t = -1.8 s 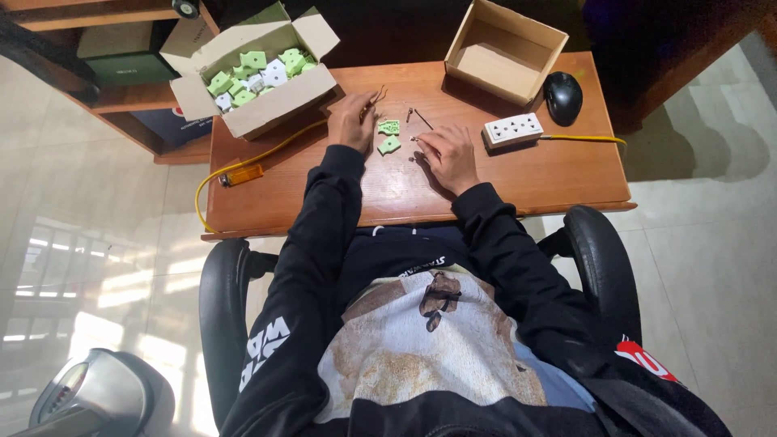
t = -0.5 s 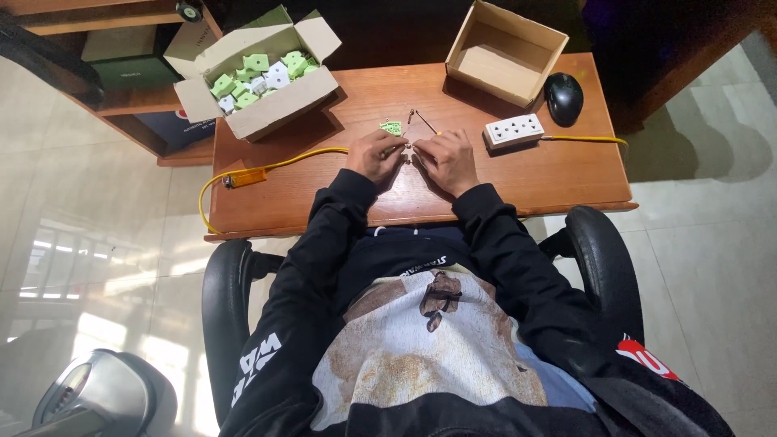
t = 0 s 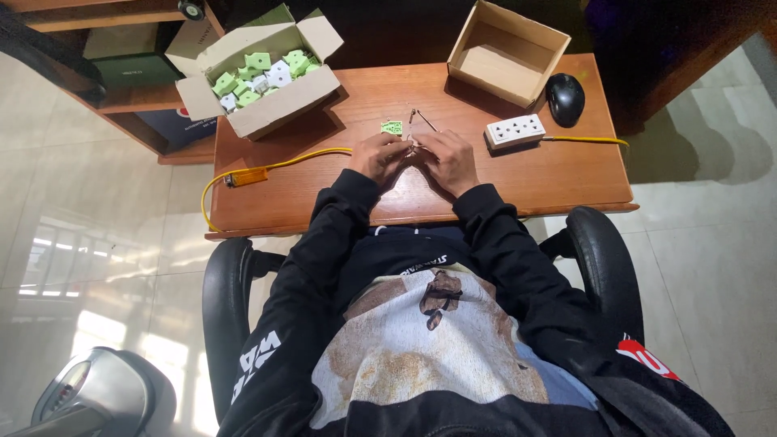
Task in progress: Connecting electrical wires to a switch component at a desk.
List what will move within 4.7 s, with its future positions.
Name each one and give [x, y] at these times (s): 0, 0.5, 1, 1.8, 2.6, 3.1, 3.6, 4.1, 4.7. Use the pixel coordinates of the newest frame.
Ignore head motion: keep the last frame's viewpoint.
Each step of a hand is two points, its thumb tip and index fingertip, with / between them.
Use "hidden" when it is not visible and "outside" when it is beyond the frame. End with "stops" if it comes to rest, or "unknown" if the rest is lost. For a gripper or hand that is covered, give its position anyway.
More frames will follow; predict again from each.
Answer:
yellow-handled screwdriver: [433, 129] [433, 129] [433, 129] [433, 127] [432, 120] [419, 114] [413, 129] [408, 134] [408, 135]
left hand: [410, 153]/[413, 146] [414, 151]/[417, 135] [416, 149]/[414, 146] [415, 151]/[413, 148] [404, 136]/[402, 131] [402, 139]/[401, 132] [406, 141]/[404, 136] stops
right hand: [414, 149]/[411, 140] [418, 148]/[415, 147] [412, 146]/[415, 142] [412, 146]/[413, 133] [434, 114]/[441, 115] [408, 118]/[415, 120] [405, 137]/[407, 115] [404, 137]/[413, 125] [402, 138]/[410, 122]

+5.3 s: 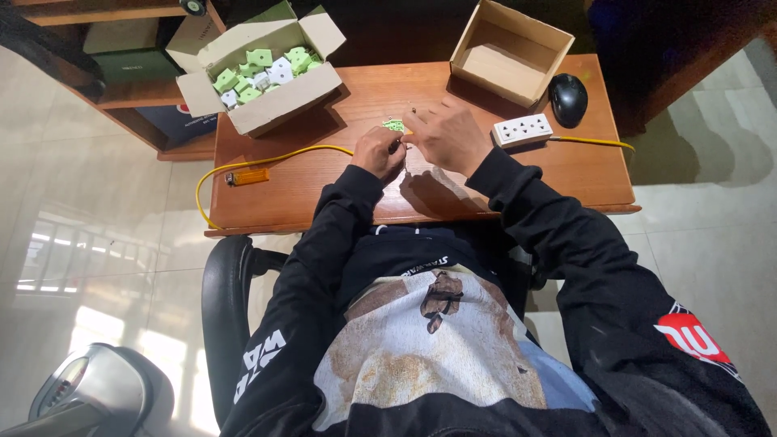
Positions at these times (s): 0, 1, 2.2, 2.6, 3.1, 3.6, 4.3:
yellow-handled screwdriver: [408, 135] [409, 136] [428, 91] [430, 119] [421, 115] stops
metal plug prong: [413, 115] [413, 115] [413, 115] [413, 115] [413, 122] [402, 133] hidden
left hand: [408, 143]/[405, 138] [409, 142]/[404, 138] [394, 132]/[393, 113] [380, 121]/[384, 118] [393, 129]/[382, 111] [388, 126]/[393, 123] [399, 130]/[397, 128]
right hand: [400, 139]/[410, 122] [405, 142]/[407, 122] [417, 90]/[423, 91] [429, 126]/[432, 115] [409, 128]/[412, 121] [395, 133]/[400, 133] [397, 130]/[395, 130]

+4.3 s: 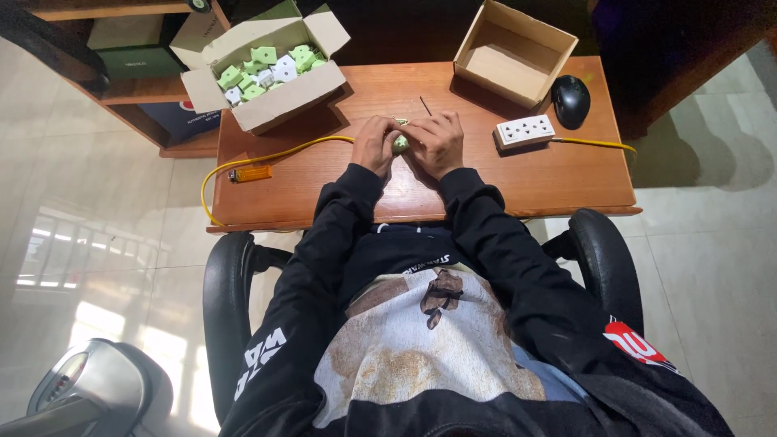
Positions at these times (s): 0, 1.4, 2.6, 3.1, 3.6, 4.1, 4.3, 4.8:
yellow-handled screwdriver: [429, 110] [429, 110] [429, 110] [429, 110] [431, 123] [445, 116] [447, 106] [424, 105]
left hand: [402, 129]/[400, 127] [404, 131]/[404, 125] [412, 138]/[412, 123] [412, 143]/[410, 132] [406, 138]/[407, 135] [403, 132]/[402, 128] stops
right hand: [400, 129]/[399, 129] [412, 128]/[412, 129] [407, 140]/[409, 133] [408, 133]/[411, 135] [429, 123]/[431, 115] [445, 119]/[452, 116] [445, 106]/[447, 101] [413, 109]/[423, 117]

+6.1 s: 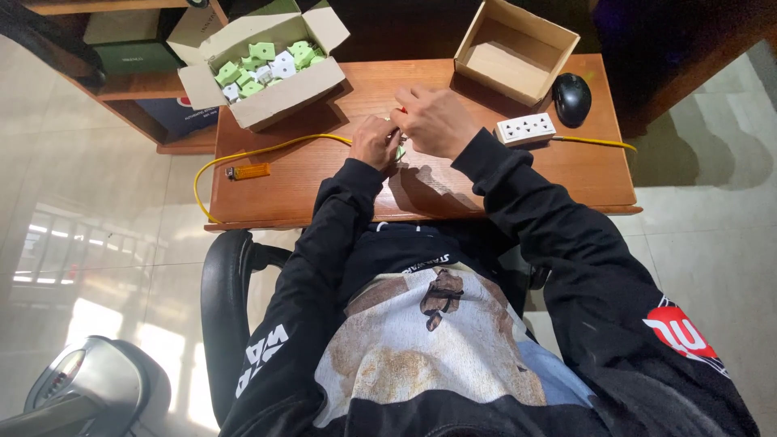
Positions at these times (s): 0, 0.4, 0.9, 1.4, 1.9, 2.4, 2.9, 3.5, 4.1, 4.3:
right hand: [420, 121]/[407, 120] [408, 115]/[395, 103] [390, 121]/[410, 105] [405, 105]/[399, 105] [394, 113]/[407, 111] [386, 118]/[408, 106] [389, 120]/[396, 108] [390, 118]/[408, 111] [392, 113]/[412, 108] [401, 109]/[400, 111]

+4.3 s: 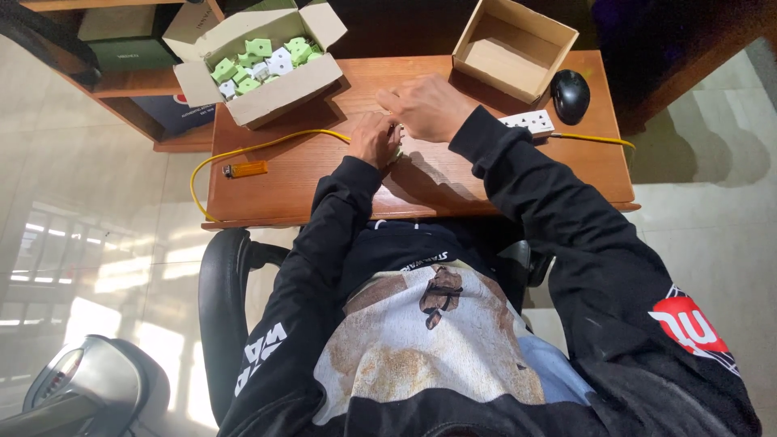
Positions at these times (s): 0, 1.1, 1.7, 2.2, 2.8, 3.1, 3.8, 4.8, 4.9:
yellow-handled screwdriver: [396, 114] [433, 119] [413, 103] stops
green plug base half: [390, 117] [390, 117] [397, 123] [399, 122] [401, 125] [402, 126] [403, 130] [395, 129] [395, 128]
left hand: [395, 126]/[395, 126] [390, 124]/[392, 95] [392, 118]/[393, 100] [402, 125]/[399, 111] [400, 131]/[396, 122] [400, 131]/[400, 128] [401, 132]/[398, 130] [399, 135]/[389, 133] [400, 135]/[388, 133]
right hand: [400, 107]/[399, 109] [431, 122]/[433, 112] [401, 128]/[403, 110] [405, 124]/[407, 117] [410, 123]/[408, 124] [408, 124]/[410, 125] [404, 118]/[400, 120] [404, 123]/[403, 126] [404, 124]/[405, 127]

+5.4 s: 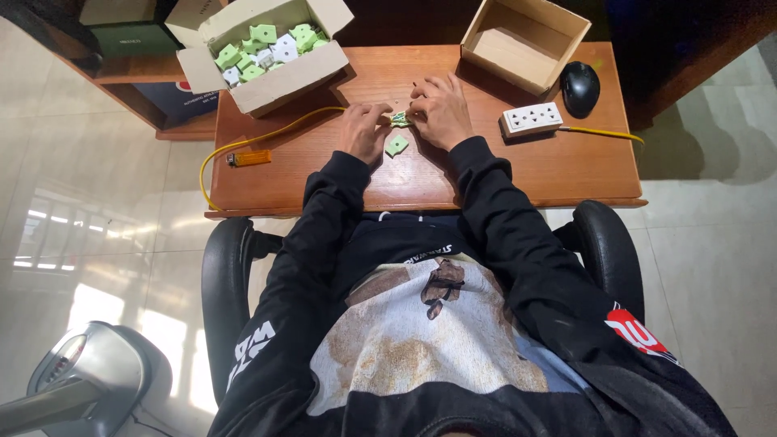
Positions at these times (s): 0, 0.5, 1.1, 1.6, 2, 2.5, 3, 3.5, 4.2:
green plug base half: [399, 119] [400, 120] [403, 121] [404, 122] [402, 122] [406, 125] [400, 130] [380, 111] [379, 107]
green plug cover half: [396, 144] [401, 147] [401, 114] [401, 115] [400, 115] [402, 118] [399, 126] [380, 105] [380, 103]
left hand: [388, 125]/[391, 111] [404, 155]/[398, 131] [403, 126]/[400, 103] [400, 128]/[398, 108] [399, 129]/[396, 109] [400, 134]/[394, 114] [394, 137]/[397, 122] [388, 118]/[383, 100] [393, 115]/[379, 101]
right hand: [409, 114]/[413, 118] [408, 113]/[409, 116] [409, 117]/[411, 115] [410, 119]/[409, 114] [410, 119]/[408, 114] [413, 111]/[408, 102] [397, 133]/[403, 120] [399, 108]/[402, 96] [390, 121]/[394, 117]

